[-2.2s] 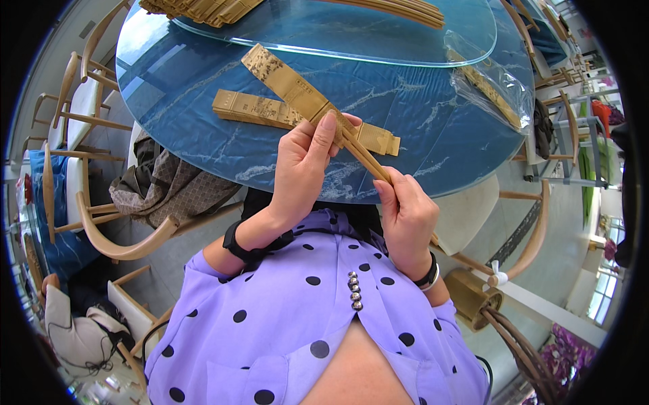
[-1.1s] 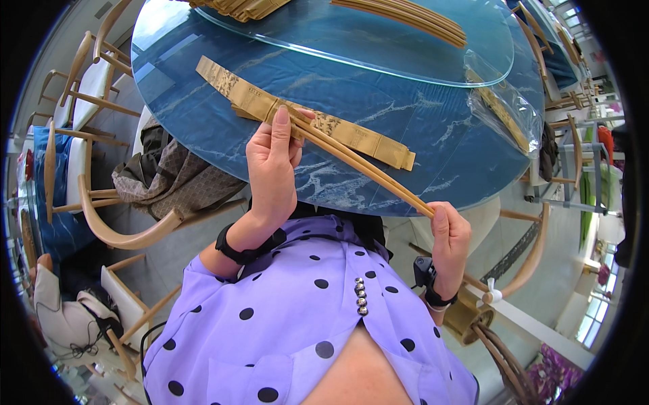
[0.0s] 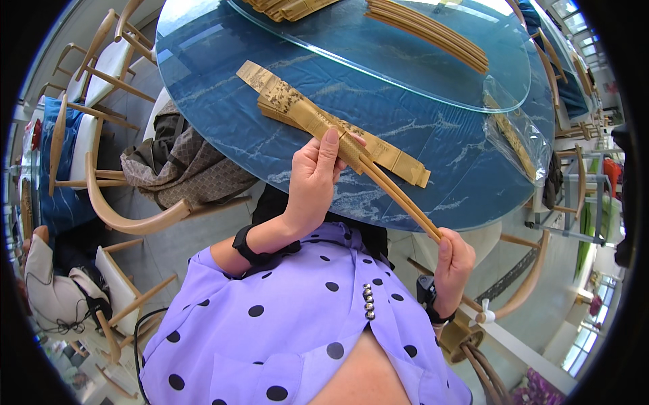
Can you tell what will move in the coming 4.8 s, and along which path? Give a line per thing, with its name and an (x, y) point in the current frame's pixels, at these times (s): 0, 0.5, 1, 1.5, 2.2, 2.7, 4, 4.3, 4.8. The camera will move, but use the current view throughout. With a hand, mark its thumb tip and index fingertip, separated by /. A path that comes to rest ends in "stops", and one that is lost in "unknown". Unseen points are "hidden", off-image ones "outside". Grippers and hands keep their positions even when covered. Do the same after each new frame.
gold paper chopstick sleeve: (302, 112) (308, 117) (311, 115) (313, 116) (318, 113) (321, 117) (312, 111) (309, 107) (342, 106)
pair of wooden chopsticks: (388, 187) (389, 187) (382, 182) (383, 181) (388, 186) (393, 198) (377, 192) (377, 191) (391, 216)
left hand: (329, 128)/(361, 142) (335, 134)/(365, 149) (343, 138)/(369, 153) (341, 134)/(372, 152) (344, 130)/(368, 142) (349, 140)/(374, 154) (322, 116)/(348, 131) (327, 121)/(354, 135) (359, 130)/(374, 147)
right hand: (441, 234)/(437, 233) (442, 234)/(439, 233) (430, 229)/(429, 229) (429, 228)/(429, 226) (419, 222)/(420, 222) (411, 222)/(413, 220) (388, 233)/(405, 229) (391, 230)/(403, 230) (384, 234)/(398, 238)

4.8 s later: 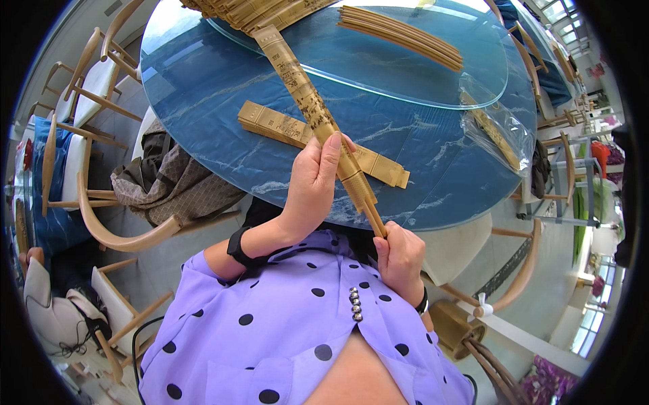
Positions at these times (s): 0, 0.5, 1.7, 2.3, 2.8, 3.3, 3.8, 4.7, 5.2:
gold paper chopstick sleeve: (316, 115) (311, 113) (315, 105) (310, 109) (325, 109) (335, 109) (342, 113) outside outside
pair of wooden chopsticks: (373, 218) (369, 218) (363, 206) (355, 207) (355, 206) hidden hidden hidden hidden
left hand: (334, 136)/(351, 152) (317, 122)/(343, 140) (319, 123)/(330, 150) (309, 106)/(338, 120) (331, 122)/(351, 143) (341, 127)/(355, 150) (344, 129)/(354, 156) outside (280, 3)/outside
right hand: (368, 236)/(383, 240) (365, 235)/(381, 239) (353, 217)/(371, 223) (344, 217)/(363, 223) (338, 214)/(362, 217) (344, 214)/(360, 202) (345, 212)/(360, 201) (406, 169)/(421, 159) (410, 54)/(415, 47)

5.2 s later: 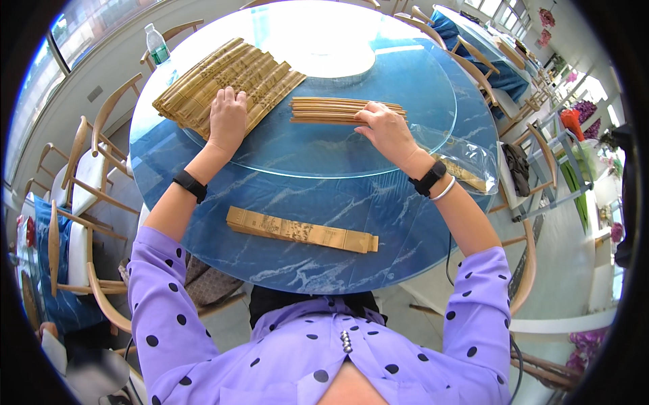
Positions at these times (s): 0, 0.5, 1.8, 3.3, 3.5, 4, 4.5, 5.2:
pair of wooden chopsticks: hidden (345, 128) (404, 251) (385, 233) (383, 235) (374, 239) (373, 242) (374, 237)
left hand: (240, 106)/(240, 95) (245, 205)/(243, 186) (334, 256)/(341, 231) (337, 256)/(338, 231) (345, 263)/(349, 236) (344, 269)/(357, 242) (346, 276)/(362, 245) (345, 263)/(357, 237)
right hand: (357, 129)/(360, 120) (353, 133)/(356, 126) (400, 253)/(402, 244) (371, 248)/(369, 248) (369, 251)/(364, 252) (362, 262)/(355, 263) (358, 264)/(356, 263) (357, 256)/(354, 251)

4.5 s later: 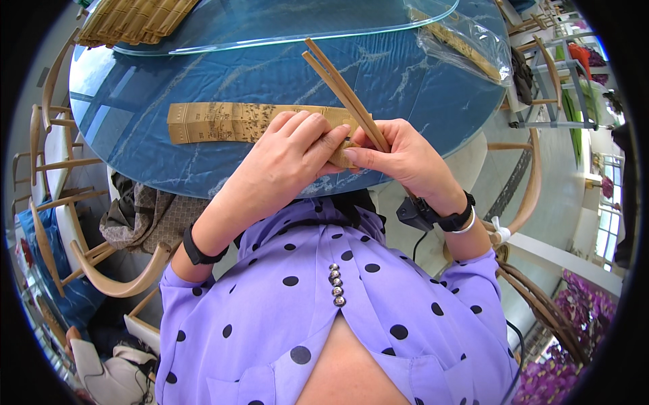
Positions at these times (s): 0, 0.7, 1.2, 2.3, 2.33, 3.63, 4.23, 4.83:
gold paper chopstick sleeve: (260, 122) (255, 136) (248, 130) (233, 139) (233, 137) (229, 113) (181, 110) (214, 115)
pair of wooden chopsticks: (366, 123) (367, 116) (396, 115) (419, 143) (419, 143) (371, 163) (329, 151) (348, 162)
left hand: (332, 172)/(351, 127) (328, 155)/(342, 117) (320, 149)/(329, 111) (320, 126)/(317, 121) (320, 123)/(317, 120) (260, 121)/(299, 118) (205, 120)/(240, 117) (279, 139)/(294, 152)
right hand: (347, 155)/(343, 153) (345, 143)/(340, 137) (392, 127)/(386, 127) (401, 152)/(416, 128) (400, 151)/(415, 126) (356, 167)/(366, 145) (374, 190)/(377, 157) (398, 204)/(398, 176)

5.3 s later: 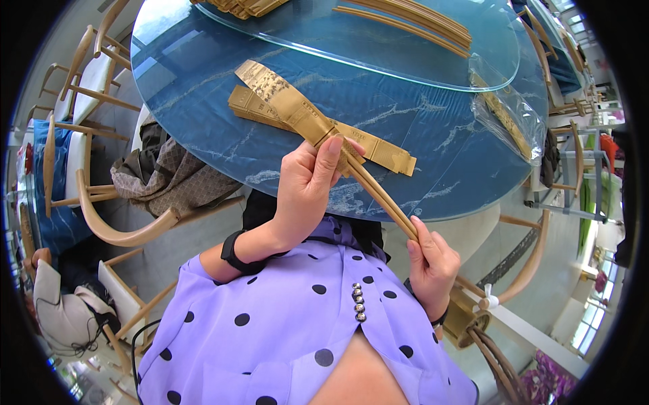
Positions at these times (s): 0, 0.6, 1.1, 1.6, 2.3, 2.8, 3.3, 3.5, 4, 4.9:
gold paper chopstick sleeve: (295, 109) (298, 111) (303, 115) (302, 115) (285, 120) (298, 123) (300, 119) (300, 117) (308, 115) (300, 127)
pair of wooden chopsticks: (377, 192) (375, 189) (378, 190) (386, 197) (378, 192) (389, 196) (398, 194) (399, 195) (407, 200) (407, 207)
left hand: (334, 136)/(362, 151) (332, 138)/(358, 153) (339, 141)/(360, 154) (324, 124)/(354, 145) (298, 120)/(329, 132) (292, 116)/(328, 125) (308, 125)/(324, 145) (311, 126)/(327, 147) (305, 122)/(323, 143) (292, 124)/(318, 131)
right hand: (407, 239)/(415, 214) (399, 229)/(409, 204) (398, 227)/(407, 203) (398, 223)/(405, 199) (398, 221)/(410, 198) (404, 221)/(413, 203) (415, 220)/(424, 202) (413, 219)/(423, 201) (412, 216)/(421, 198) (409, 215)/(414, 197)

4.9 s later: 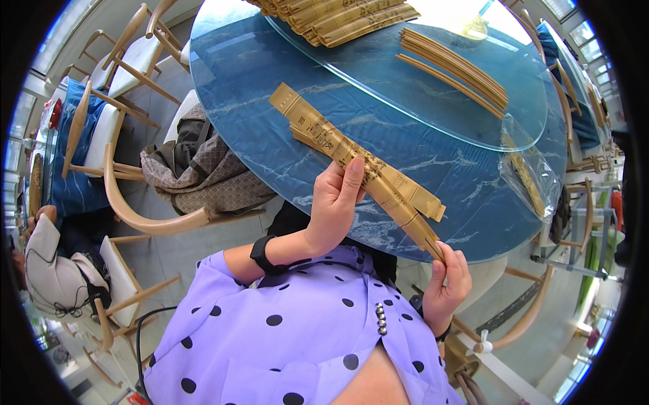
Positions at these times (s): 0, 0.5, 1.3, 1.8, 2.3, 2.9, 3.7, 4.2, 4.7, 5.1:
gold paper chopstick sleeve: (359, 164) (360, 164) (353, 168) (352, 161) (353, 167) (361, 170) (361, 174) (371, 176) (383, 167) (406, 78)
left hand: (354, 160)/(372, 171) (351, 164)/(367, 173) (333, 139)/(360, 158) (347, 142)/(369, 161) (354, 149)/(374, 172) (364, 157)/(379, 177) (359, 146)/(371, 171) (379, 155)/(379, 184) (394, 167)/(384, 198) (395, 115)/(383, 120)
right hand: (433, 255)/(440, 240) (433, 255)/(439, 240) (440, 260)/(447, 247) (435, 265)/(446, 256) (430, 263)/(439, 253) (425, 261)/(433, 251) (399, 267)/(411, 257) (379, 273)/(392, 262) (381, 271)/(383, 257) (414, 247)/(426, 235)

